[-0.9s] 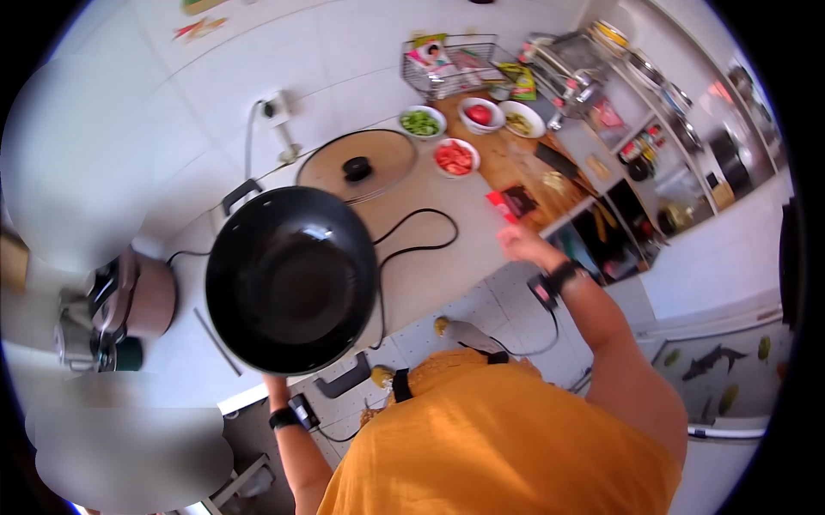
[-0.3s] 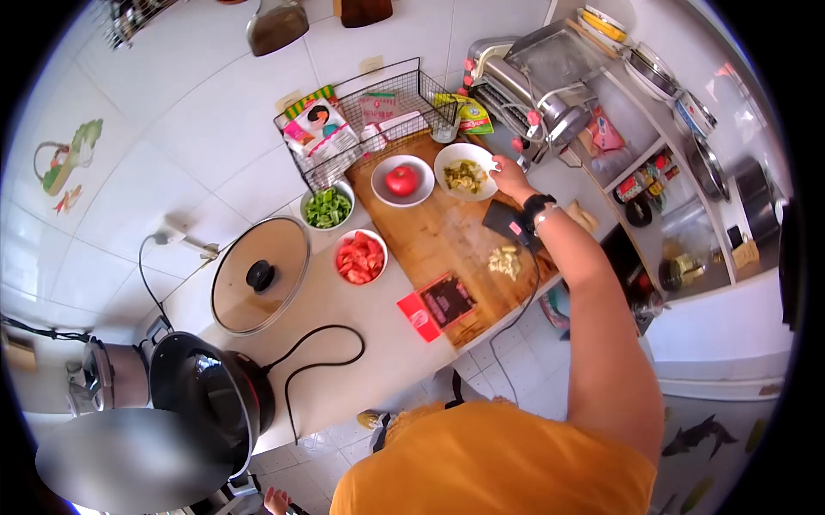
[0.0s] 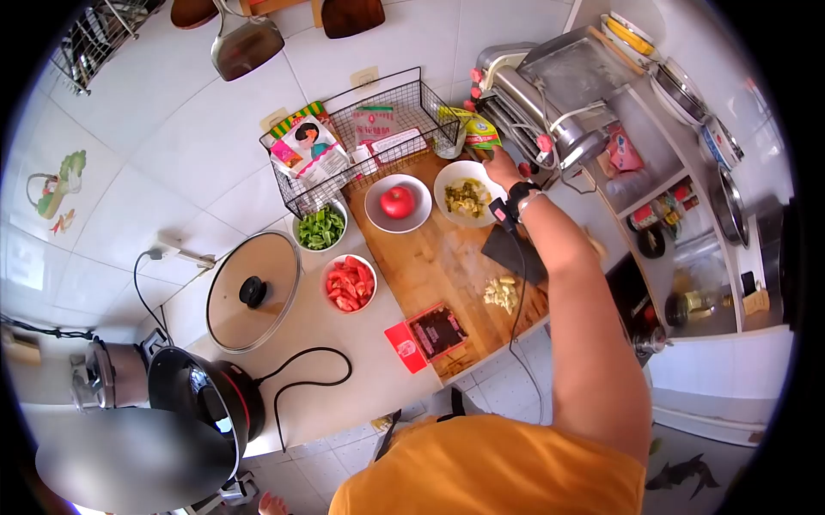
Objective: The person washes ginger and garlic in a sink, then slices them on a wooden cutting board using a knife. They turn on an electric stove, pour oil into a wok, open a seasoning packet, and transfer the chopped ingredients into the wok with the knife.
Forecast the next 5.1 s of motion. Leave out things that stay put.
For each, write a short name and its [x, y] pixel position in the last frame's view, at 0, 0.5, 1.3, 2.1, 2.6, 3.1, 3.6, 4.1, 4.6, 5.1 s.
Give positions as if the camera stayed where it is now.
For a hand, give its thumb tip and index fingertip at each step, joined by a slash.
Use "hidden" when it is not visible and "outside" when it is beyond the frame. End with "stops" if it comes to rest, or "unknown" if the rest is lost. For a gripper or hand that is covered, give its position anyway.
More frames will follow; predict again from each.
cleaver with wooden handle: [518, 257] [518, 257] [518, 257] [527, 261] [558, 327] [549, 331] [529, 323] [544, 319] stops
left hand: [270, 493]/[264, 486] [266, 496]/[257, 491] [229, 480]/[235, 478] [402, 413]/[399, 402] [490, 322]/[488, 303] [499, 310]/[498, 288] [498, 308]/[502, 288] [489, 299]/[491, 279] [501, 303]/[508, 285] [493, 313]/[490, 296]
right hand: [480, 158]/[491, 142] [469, 186]/[466, 170] [542, 342]/[541, 334] [554, 291]/[552, 274] [574, 347]/[571, 342] [561, 355]/[558, 356] [541, 347]/[537, 348] [556, 340]/[554, 343] stops

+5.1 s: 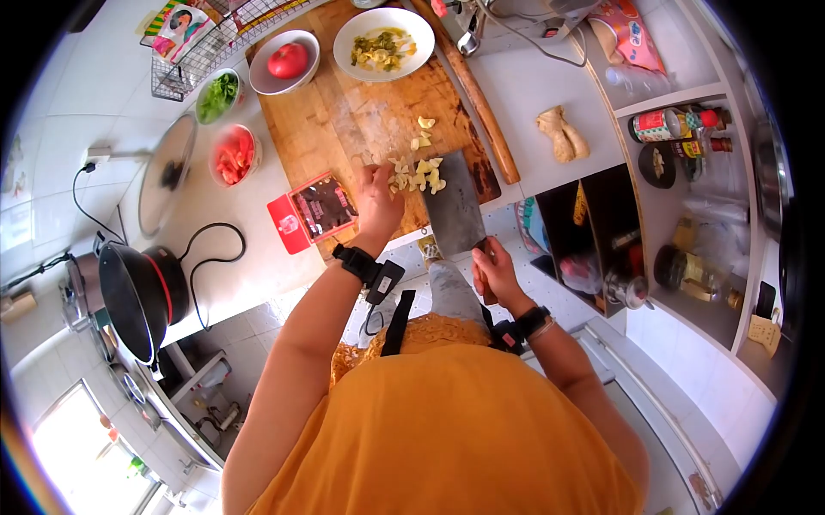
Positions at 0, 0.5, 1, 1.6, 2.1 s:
cleaver with wooden handle: [455, 212] [443, 209] [434, 214] [227, 275] [139, 322]
pile of sliced garlic: [420, 174] [420, 170] [407, 168] [210, 222] [124, 313]
left hand: [396, 190]/[391, 167] [404, 184]/[409, 159] [367, 184]/[374, 155] [191, 310]/[176, 303] [135, 371]/[125, 356]
right hand: [475, 247]/[474, 249] [464, 242]/[463, 244] [475, 241]/[464, 237] [281, 265]/[296, 284] [140, 324]/[152, 330]

